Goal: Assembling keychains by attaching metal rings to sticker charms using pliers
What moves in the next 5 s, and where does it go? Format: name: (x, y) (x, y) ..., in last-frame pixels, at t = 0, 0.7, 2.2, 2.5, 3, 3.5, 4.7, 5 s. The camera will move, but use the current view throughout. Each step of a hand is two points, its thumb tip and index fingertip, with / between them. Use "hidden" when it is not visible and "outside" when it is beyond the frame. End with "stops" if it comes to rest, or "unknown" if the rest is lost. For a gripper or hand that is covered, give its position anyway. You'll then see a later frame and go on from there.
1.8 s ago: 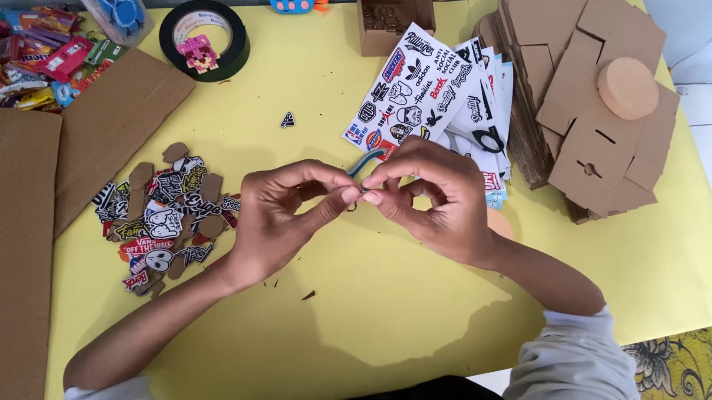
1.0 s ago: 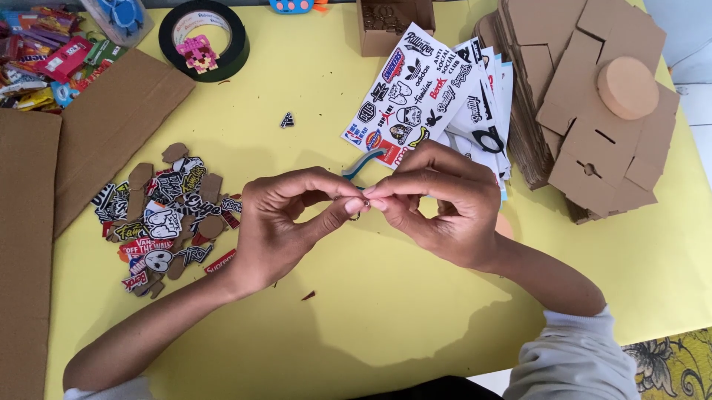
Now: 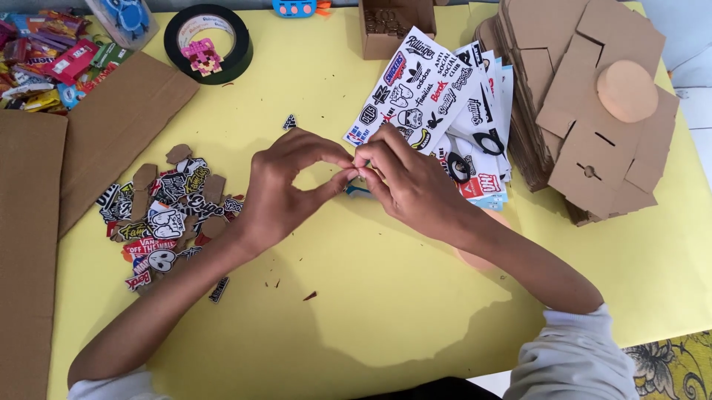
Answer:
blue-handled pliers: (356, 187) (356, 187) (345, 177) stops
metal key ring with chain: (356, 168) (342, 151) (326, 146) stops
left hand: (349, 171)/(352, 164) (334, 155)/(334, 152) (317, 144)/(318, 145) (315, 144)/(318, 145) (315, 146)/(319, 147) (317, 148)/(318, 150) (317, 148)/(320, 147) (321, 150)/(322, 145)
right hand: (366, 165)/(361, 164) (359, 194)/(358, 158) (363, 170)/(335, 185) (361, 170)/(336, 188) (363, 168)/(335, 189) (362, 174)/(345, 193) stops

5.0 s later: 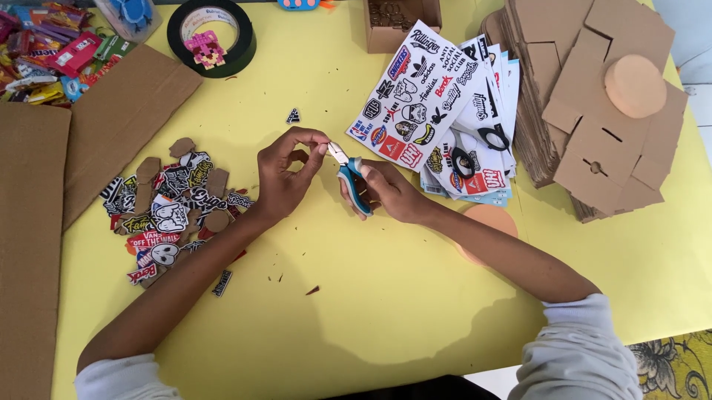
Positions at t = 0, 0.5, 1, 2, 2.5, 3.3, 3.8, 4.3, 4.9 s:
blue-handled pliers: (349, 174) (348, 176) (349, 176) (350, 180) (351, 185) (349, 180) (345, 182) (359, 151) (360, 157)
metal key ring with chain: (327, 147) (326, 154) (326, 161) (327, 164) (328, 171) (327, 154) (323, 146) (321, 149) (345, 167)
left hand: (323, 145)/(325, 141) (323, 147)/(326, 146) (324, 151)/(325, 149) (327, 155)/(328, 152) (327, 166)/(328, 162) (324, 149)/(326, 148) (313, 139)/(315, 136) (318, 140)/(317, 138) (340, 163)/(342, 159)
right hand: (366, 170)/(347, 190) (360, 175)/(347, 194) (362, 175)/(348, 195) (360, 180)/(351, 200) (360, 190)/(355, 208) (364, 178)/(345, 201) (361, 176)/(350, 197) (355, 164)/(363, 134) (353, 159)/(353, 161)

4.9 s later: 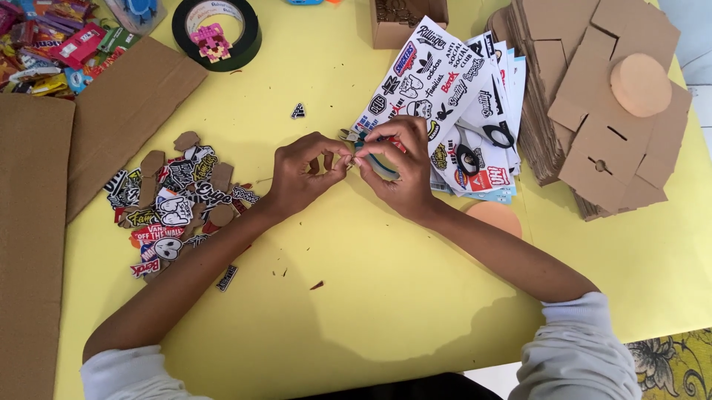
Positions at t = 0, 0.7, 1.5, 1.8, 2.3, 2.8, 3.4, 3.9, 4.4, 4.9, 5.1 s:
metal key ring with chain: (352, 161) (353, 161) (355, 163) (362, 159) (359, 155) (360, 154) (360, 154) (360, 155) (363, 154) (370, 157) (378, 158)
black-and-white Adidas logo charm: (298, 111) (298, 111) (298, 111) (298, 111) (299, 112) (345, 140) (346, 135) (353, 141) (350, 140) (357, 149) (362, 157)
left hand: (346, 157)/(348, 153) (349, 158)/(349, 154) (346, 162)/(350, 155) (315, 127)/(319, 110) (291, 117)/(292, 108) (342, 145)/(351, 135) (341, 131)/(341, 124) (351, 142)/(345, 135) (350, 141)/(349, 130) (358, 155)/(354, 129) (365, 165)/(357, 135)
right hand: (359, 154)/(360, 155) (357, 154)/(358, 155) (360, 155)/(359, 157) (366, 148)/(366, 152) (368, 146)/(368, 149) (366, 146)/(366, 148) (367, 146)/(367, 148) (366, 147)/(366, 149) (369, 146)/(369, 148) (370, 152)/(378, 151) (378, 150)/(385, 148)

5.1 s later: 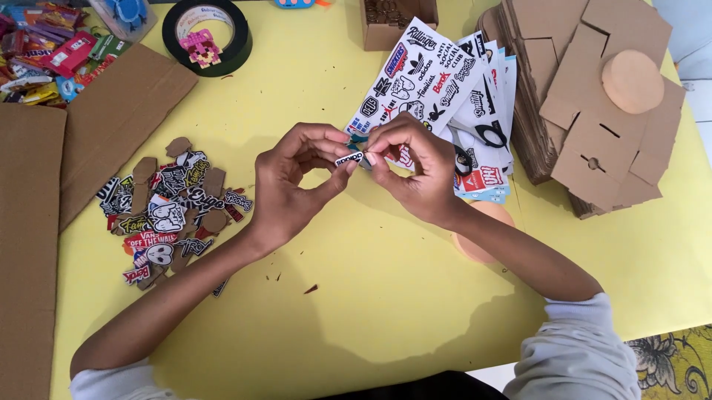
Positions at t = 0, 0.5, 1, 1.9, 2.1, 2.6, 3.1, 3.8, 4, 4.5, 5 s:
metal key ring with chain: (366, 160) (371, 165) (372, 160) (363, 164) (364, 167) (362, 167) (365, 164) (361, 160) (358, 161) (344, 155) (346, 158)
black-and-white Adidas logo charm: (349, 159) (350, 161) (351, 157) (343, 159) (343, 159) (345, 162) (348, 166) (348, 165) (345, 163) (333, 153) (335, 154)
left hand: (354, 167)/(344, 138) (352, 167)/(351, 149) (346, 168)/(347, 140) (348, 165)/(334, 124) (349, 166)/(336, 124) (351, 166)/(339, 130) (356, 172)/(342, 143) (358, 170)/(347, 144) (354, 168)/(343, 143) (339, 156)/(328, 135) (340, 158)/(329, 141)
right hand: (366, 152)/(373, 150) (373, 157)/(378, 156) (374, 150)/(378, 155) (370, 159)/(402, 184) (370, 159)/(401, 187) (367, 160)/(401, 191) (365, 161)/(398, 191) (362, 161)/(363, 147) (363, 158)/(361, 150) (348, 154)/(350, 150) (349, 154)/(351, 155)

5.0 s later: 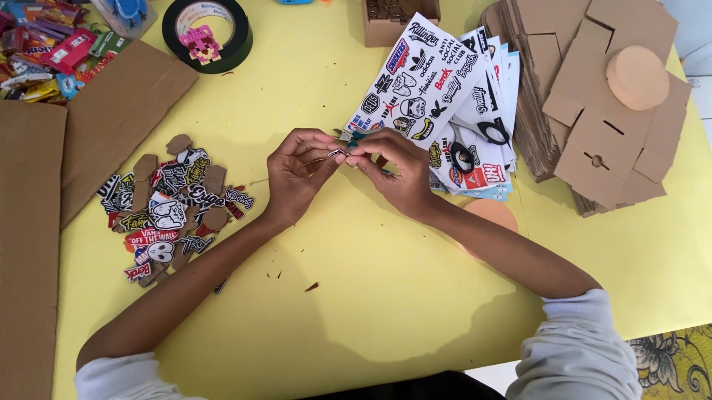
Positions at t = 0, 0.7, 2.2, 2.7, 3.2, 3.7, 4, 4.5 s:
left hand: (341, 156)/(331, 139) (345, 160)/(347, 148) (347, 162)/(345, 159) (344, 157)/(337, 136) (345, 159)/(343, 140) stops

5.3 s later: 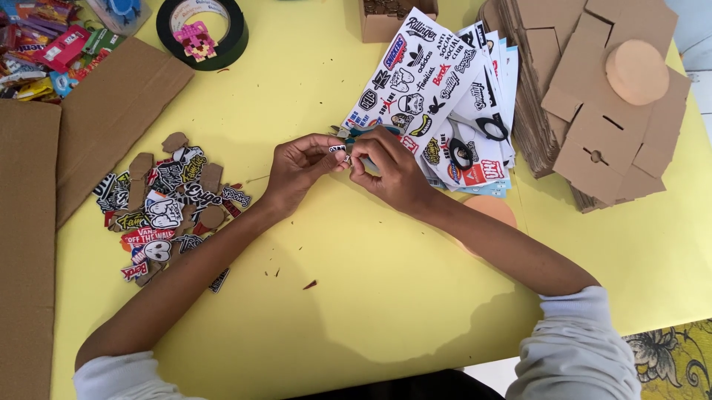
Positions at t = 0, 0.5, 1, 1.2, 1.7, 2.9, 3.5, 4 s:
metal key ring with chain: (347, 162) (346, 163) (343, 162) (343, 162) (346, 162) (345, 161) (335, 173) (332, 169)
black-and-white Adidas logo charm: (337, 149) (336, 154) (332, 151) (330, 149) (331, 147) (328, 143) (289, 115) (198, 49)
left hand: (343, 155)/(343, 144) (345, 159)/(344, 145) (343, 159)/(340, 143) (340, 158)/(335, 138) (342, 157)/(331, 133) (338, 147)/(340, 134) (292, 118)/(289, 106) (208, 50)/(194, 38)
right hand: (354, 153)/(353, 155) (348, 157)/(354, 159) (349, 159)/(348, 163) (347, 153)/(345, 145) (348, 154)/(345, 149) (350, 152)/(348, 151) (336, 165)/(338, 161) (376, 105)/(367, 106)

